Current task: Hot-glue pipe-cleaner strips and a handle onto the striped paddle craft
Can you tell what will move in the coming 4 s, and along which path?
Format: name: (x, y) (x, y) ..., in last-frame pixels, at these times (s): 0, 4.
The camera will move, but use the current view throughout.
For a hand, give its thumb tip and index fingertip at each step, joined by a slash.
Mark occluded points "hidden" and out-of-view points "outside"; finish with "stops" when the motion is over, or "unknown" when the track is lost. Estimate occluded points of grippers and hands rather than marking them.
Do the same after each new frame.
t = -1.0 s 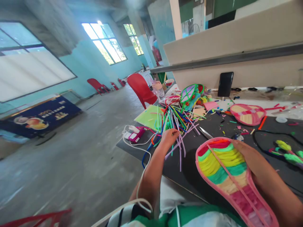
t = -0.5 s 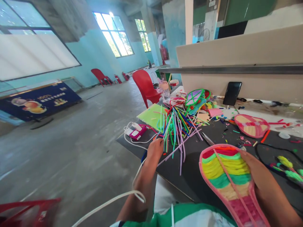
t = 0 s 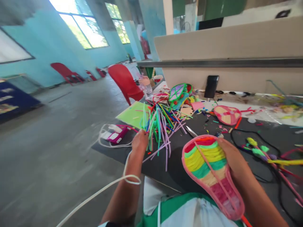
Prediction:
left hand: (148, 134)/(147, 135) (169, 133)/(170, 128)

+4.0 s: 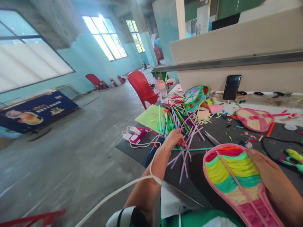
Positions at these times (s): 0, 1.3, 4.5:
striped pipe-cleaner paddle craft: hidden (239, 186) (263, 171)
pink pipe cleaner: (185, 145) (181, 135) (209, 116)
left hand: (186, 137)/(187, 132) (200, 140)/(195, 138) (204, 122)/(207, 120)

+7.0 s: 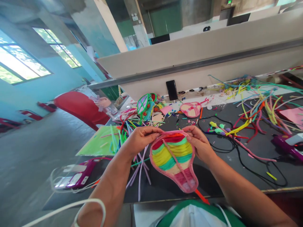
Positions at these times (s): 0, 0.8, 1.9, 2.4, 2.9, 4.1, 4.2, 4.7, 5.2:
striped pipe-cleaner paddle craft: (173, 158) (171, 172) (166, 176) (165, 182) (137, 176) hidden hidden (174, 222) (190, 206)
pink pipe cleaner: (165, 132) (161, 150) (157, 158) (156, 168) (130, 161) hidden hidden (145, 208) (165, 180)
left hand: (161, 134)/(164, 132) (157, 153)/(165, 149) (154, 159)/(160, 157) (154, 176)/(162, 164) (114, 169)/(125, 157) unknown
right hand: (187, 137)/(184, 131) (175, 160)/(178, 149) (178, 166)/(173, 159) (179, 169)/(175, 166) (166, 164)/(150, 162) unknown

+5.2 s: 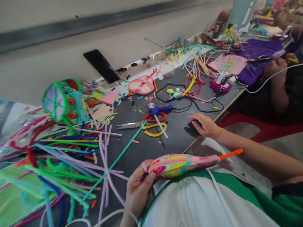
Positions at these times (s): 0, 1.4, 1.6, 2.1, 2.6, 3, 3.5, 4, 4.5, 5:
striped pipe-cleaner paddle craft: (179, 165) (190, 208) (187, 205) (188, 189) (204, 208) (211, 214) (201, 202) (197, 190) (208, 196) (208, 197)
pink pipe cleaner: (146, 166) (181, 210) (177, 201) (187, 206) (195, 226) (196, 220) (186, 198) (171, 183) (190, 210) (187, 203)
left hand: (154, 172)/(156, 165) (177, 217)/(182, 202) (176, 208)/(181, 197) (179, 200)/(186, 191) outside/(193, 216) outside/(200, 217) (193, 212)/(192, 197) (184, 191)/(179, 174) (196, 213)/(196, 200) (197, 208)/(196, 196)
right hand: (194, 123)/(189, 119) (196, 199)/(189, 194) (195, 194)/(187, 188) (196, 191)/(191, 186) (217, 205)/(216, 209) (223, 204)/(221, 204) (216, 182)/(205, 175) (209, 163)/(200, 160) (222, 189)/(216, 184) (219, 186)/(213, 180)

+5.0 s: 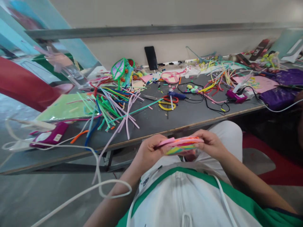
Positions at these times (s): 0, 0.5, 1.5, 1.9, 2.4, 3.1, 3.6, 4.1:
striped pipe-cleaner paddle craft: (182, 147) (175, 145) (175, 151) (178, 151) (178, 153) (179, 153) (180, 150) (180, 148)
pink pipe cleaner: (167, 142) (167, 140) (168, 149) (172, 155) (171, 165) (173, 164) (178, 163) (179, 161)
left hand: (172, 147)/(174, 142) (163, 142)/(172, 136) (166, 151)/(174, 146) (165, 155)/(173, 154) (163, 162)/(172, 166) (169, 166)/(172, 167) (170, 168)/(178, 169) (171, 167)/(179, 167)
right hand: (194, 144)/(191, 140) (184, 146)/(180, 141) (185, 150)/(177, 149) (192, 157)/(182, 158) (192, 170)/(185, 176) (191, 167)/(186, 172) (197, 158)/(196, 157) (200, 171)/(193, 152)

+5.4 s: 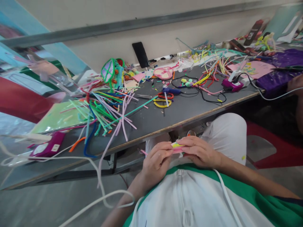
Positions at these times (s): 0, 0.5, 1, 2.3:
striped pipe-cleaner paddle craft: (177, 148) (180, 137) (175, 138) (175, 128)
pink pipe cleaner: (173, 151) (164, 131) (157, 131) (150, 133)
left hand: (170, 154)/(174, 155) (166, 137)/(171, 129) (160, 130)/(163, 130) (156, 125)/(153, 127)
right hand: (186, 155)/(181, 152) (190, 123)/(188, 123) (182, 119)/(182, 114) (195, 111)/(189, 104)

